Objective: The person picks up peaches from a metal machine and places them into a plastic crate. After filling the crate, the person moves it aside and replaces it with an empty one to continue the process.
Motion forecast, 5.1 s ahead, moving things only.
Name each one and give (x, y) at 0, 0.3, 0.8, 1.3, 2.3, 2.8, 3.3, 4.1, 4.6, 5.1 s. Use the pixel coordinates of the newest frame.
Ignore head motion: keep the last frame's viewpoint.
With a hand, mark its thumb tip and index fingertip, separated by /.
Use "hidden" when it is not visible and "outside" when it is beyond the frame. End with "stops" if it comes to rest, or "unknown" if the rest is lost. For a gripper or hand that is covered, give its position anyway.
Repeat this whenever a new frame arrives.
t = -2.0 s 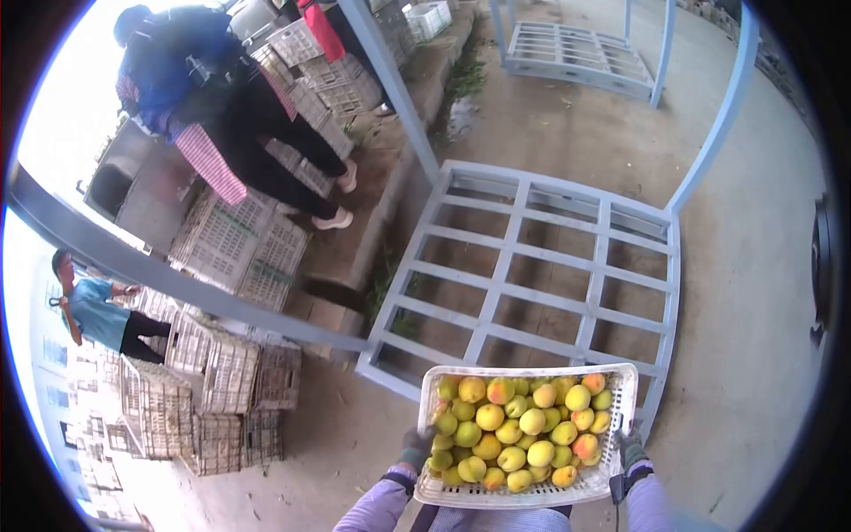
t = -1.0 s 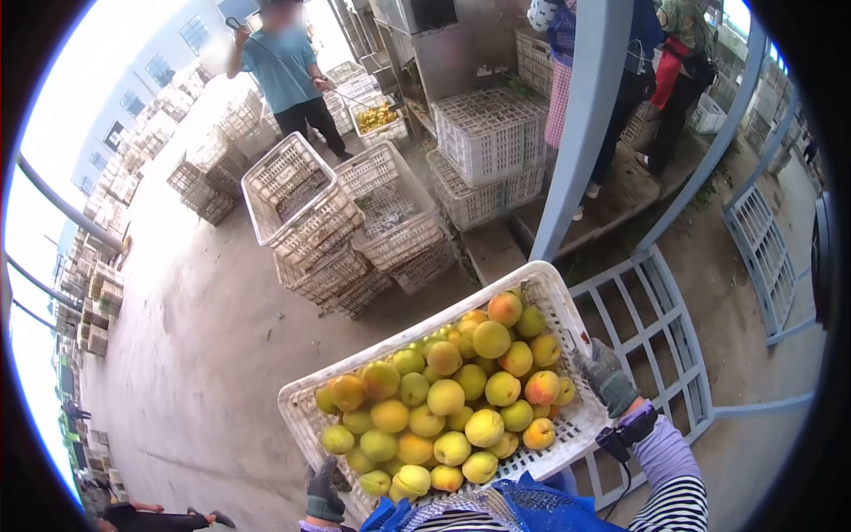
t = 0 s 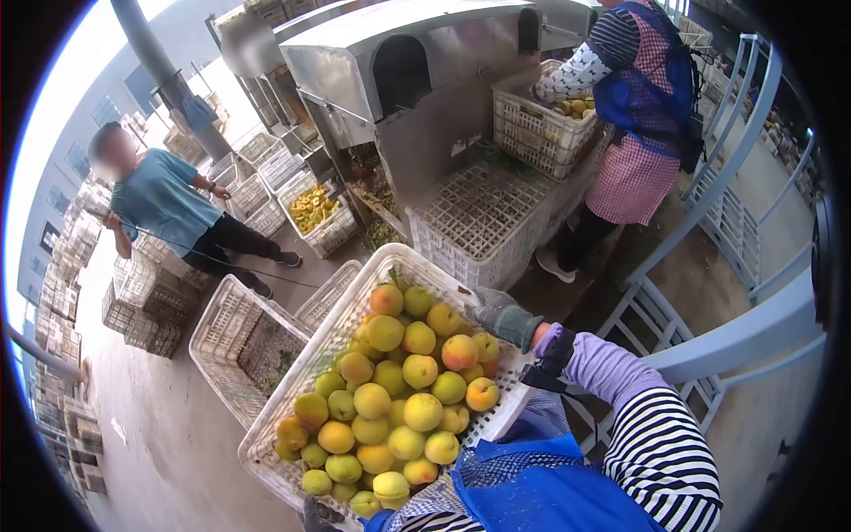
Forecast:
white plastic crate of peaches: (388, 396) (387, 342) (439, 203) (458, 194) stops
yellow peach: hidden hidden hidden hidden (445, 103) (416, 91) hidden hidden hidden hidden
yellow peach: hidden hidden hidden hidden hidden hidden (460, 166) (435, 101) (401, 97) hidden
yellow-green peach: hidden hidden hidden hidden hidden hidden (383, 185) (432, 124) (405, 129) (426, 109)
left hand: (320, 474)/(321, 474) (307, 421)/(309, 423) (342, 229)/(348, 236) (368, 192)/(382, 205) (448, 105)/(430, 111) (403, 128)/(391, 132) (391, 174)/(372, 184) (425, 117)/(427, 114) (396, 128)/(397, 125) (412, 110)/(420, 113)
right hand: (468, 311)/(465, 294) (469, 256)/(470, 244) (519, 123)/(520, 136) (510, 118)/(514, 116) (449, 112)/(447, 89) (414, 99)/(419, 82) (462, 173)/(453, 155) (437, 112)/(435, 90) (402, 109)/(404, 93) (428, 116)/(426, 98)

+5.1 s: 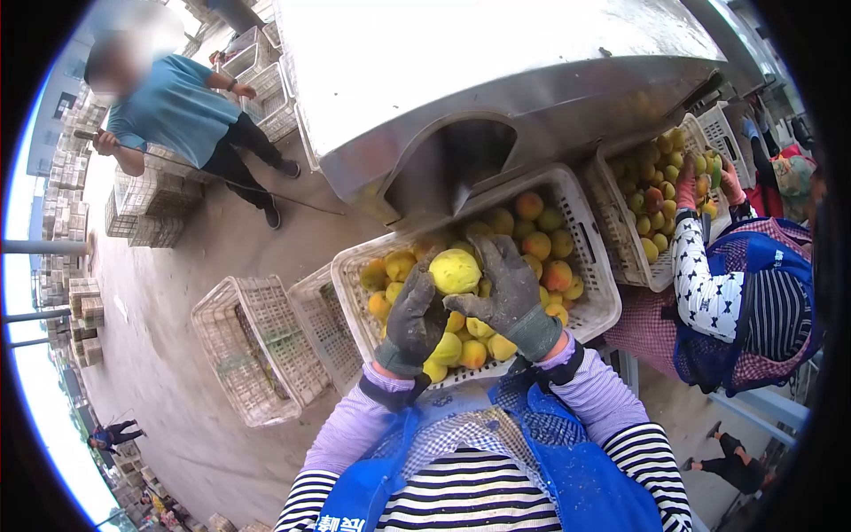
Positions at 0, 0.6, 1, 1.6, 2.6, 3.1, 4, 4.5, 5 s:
yellow-green peach: (455, 271) (439, 183) hidden hidden hidden hidden hidden hidden hidden
yellow peach with red blush: hidden hidden (523, 273) (484, 301) hidden hidden hidden hidden hidden
yellow-green peach: hidden hidden (445, 346) (459, 353) (431, 299) (444, 226) hidden hidden hidden
yellow-green peach: hidden hidden hidden hidden hidden hidden (471, 293) (482, 297) (462, 248)
left hand: (427, 275)/(446, 255) (407, 278)/(406, 263) (447, 339)/(440, 309) (463, 316)/(461, 285) (401, 285)/(431, 273) (398, 288)/(403, 266) (440, 302)/(439, 281) (422, 301)/(440, 286) (420, 277)/(433, 256)
right hand: (449, 301)/(467, 239) (434, 204)/(453, 171) (510, 280)/(513, 261) (473, 336)/(496, 270) (429, 332)/(443, 268) (430, 247)/(462, 193) (478, 308)/(470, 278) (475, 326)/(482, 266) (449, 280)/(477, 219)

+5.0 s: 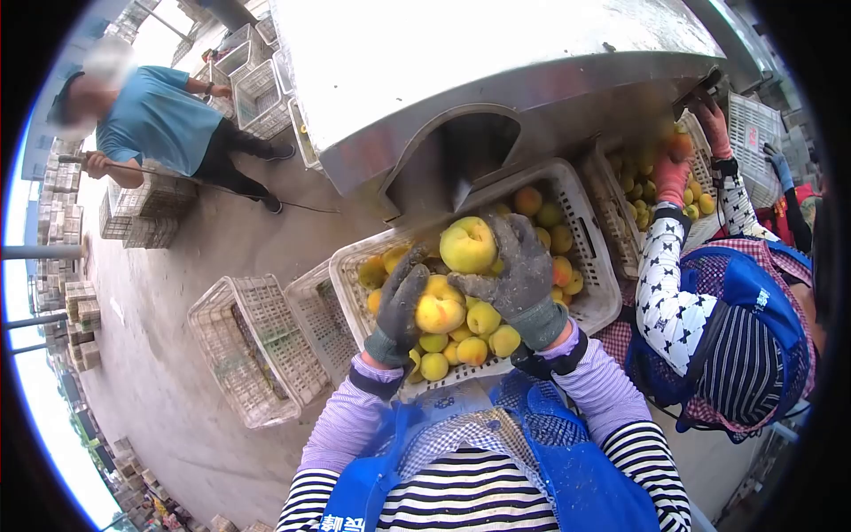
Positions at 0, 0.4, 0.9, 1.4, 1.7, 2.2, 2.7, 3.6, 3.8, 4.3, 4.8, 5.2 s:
yellow-green peach: (468, 245) (432, 160) hidden hidden hidden hidden hidden hidden hidden hidden hidden hidden
yellow-orange peach: (439, 306) (422, 284) (452, 273) hidden hidden hidden hidden hidden hidden hidden hidden hidden
yellow peach: hidden hidden hidden hidden (479, 318) (492, 290) (440, 192) hidden hidden hidden hidden hidden
yellow-orange peach: hidden hidden hidden hidden hidden (450, 276) (409, 281) (470, 264) (468, 270) (439, 181) hidden hidden
yellow peach: hidden hidden hidden hidden hidden (460, 330) (427, 340) (455, 343) (445, 350) (426, 323) (419, 287) (461, 287)
left hand: (422, 276)/(434, 253) (415, 291)/(408, 260) (440, 288)/(426, 272) (442, 306)/(435, 274) (453, 332)/(460, 295) (459, 278)/(446, 266) (400, 286)/(410, 260) (444, 269)/(461, 250) (437, 268)/(467, 262) (404, 250)/(433, 248) (392, 250)/(415, 240) (432, 293)/(448, 262)
right hand: (454, 279)/(483, 214) (423, 200)/(447, 154) (437, 301)/(474, 238) (453, 230)/(465, 195) (480, 336)/(474, 298) (486, 322)/(495, 263) (428, 209)/(452, 166) (469, 294)/(479, 227) (465, 308)/(480, 228) (433, 200)/(452, 157) (427, 305)/(434, 224) (464, 324)/(498, 246)

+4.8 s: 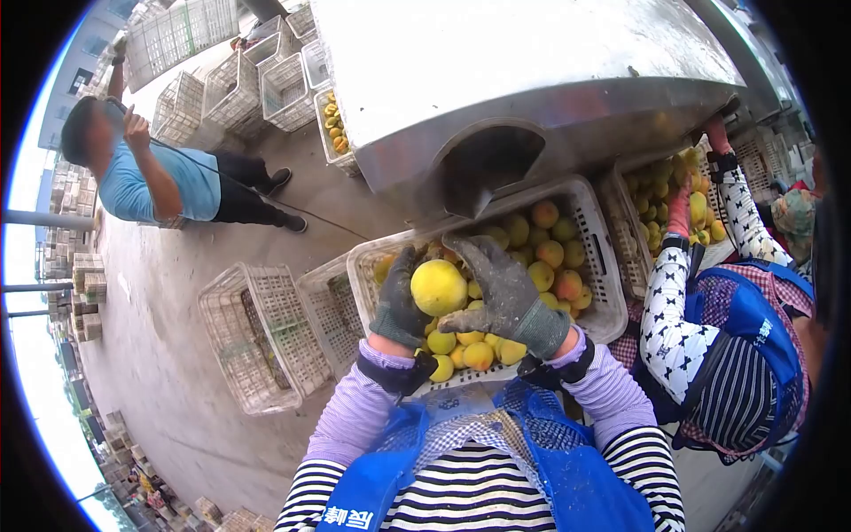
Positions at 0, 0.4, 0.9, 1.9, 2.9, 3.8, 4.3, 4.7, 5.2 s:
yellow peach: (437, 287) (479, 290) (473, 257) hidden hidden hidden hidden hidden hidden
yellow-green peach: hidden hidden hidden (518, 296) (461, 172) hidden hidden hidden hidden
yellow-green peach: hidden hidden hidden (481, 305) (436, 280) (464, 191) hidden hidden hidden
yellow peach: hidden hidden hidden hidden hidden hidden hidden (513, 294) (501, 319)
yellow peach with red blush: hidden hidden hidden hidden hidden hidden hidden (466, 322) (466, 349)
left hand: (415, 249)/(437, 242) (452, 292)/(468, 265) (457, 281)/(456, 246) (479, 307)/(485, 281) (418, 277)/(435, 258) (419, 256)/(426, 238) (466, 280)/(467, 253) (462, 306)/(478, 295) (473, 325)/(478, 295)
right hand: (446, 303)/(460, 228) (479, 324)/(518, 253) (454, 286)/(500, 223) (509, 306)/(515, 281) (445, 204)/(469, 167) (449, 204)/(474, 169) (518, 271)/(524, 260) (511, 314)/(515, 275) (492, 355)/(509, 291)

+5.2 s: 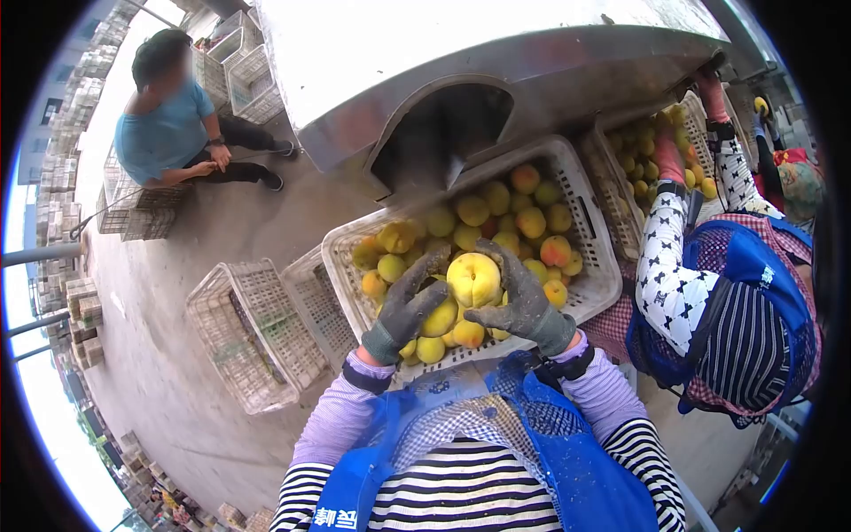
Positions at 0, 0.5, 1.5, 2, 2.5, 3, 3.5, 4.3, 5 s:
yellow peach: (473, 278) (433, 189) hidden hidden hidden hidden hidden hidden hidden
yellow peach with red blush: (437, 315) (418, 265) (431, 227) (411, 115) hidden hidden hidden hidden hidden
yellow peach: hidden hidden hidden hidden (525, 272) (493, 282) (470, 269) (411, 135) hidden
yellow peach: hidden hidden hidden hidden (494, 309) (451, 321) (447, 319) (402, 263) (418, 162)
left hand: (440, 286)/(445, 254) (400, 239)/(412, 213) (412, 245)/(412, 210) (417, 261)/(410, 236) (496, 312)/(503, 295) (452, 285)/(461, 267) (453, 291)/(456, 242) (407, 268)/(394, 229) (371, 238)/(384, 218)
right hand: (467, 319)/(479, 247) (419, 220)/(455, 166) (413, 260)/(445, 195) (427, 152)/(442, 121) (526, 284)/(528, 262) (497, 301)/(501, 260) (459, 310)/(489, 236) (401, 168)/(419, 126) (410, 182)/(435, 139)

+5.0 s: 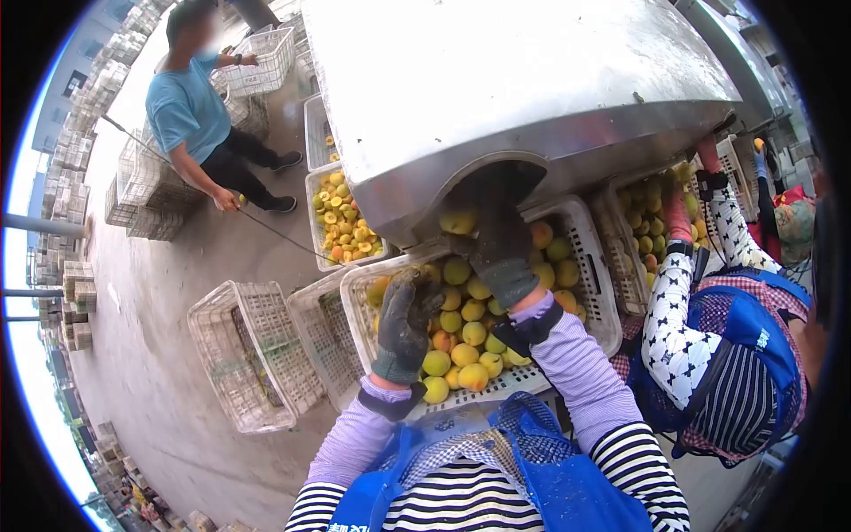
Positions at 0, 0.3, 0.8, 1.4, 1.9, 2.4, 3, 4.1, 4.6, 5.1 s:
red and yellow peach: hidden hidden (562, 304) (511, 334) (496, 268) (461, 212) hidden hidden hidden hidden
yellow-green peach: hidden hidden hidden (480, 366) (467, 327) (436, 319) (462, 289) hidden hidden hidden
yellow peach: hidden hidden hidden hidden hidden hidden hidden hidden (534, 306) (577, 312)
left hand: (407, 290)/(421, 271) (426, 301)/(427, 280) (528, 360)/(540, 335) (491, 335)/(501, 312) (463, 292)/(462, 263) (450, 318)/(436, 287) (436, 292)/(449, 274) (467, 293)/(462, 266) (505, 308)/(497, 272) (519, 311)/(511, 289)
right hand: (449, 237)/(478, 198) (481, 227)/(501, 201) (553, 318)/(568, 290) (524, 328)/(518, 302) (479, 302)/(517, 236) (454, 228)/(476, 188) (456, 325)/(480, 249) (510, 284)/(516, 274) (539, 324)/(531, 289) (592, 310)/(561, 293)

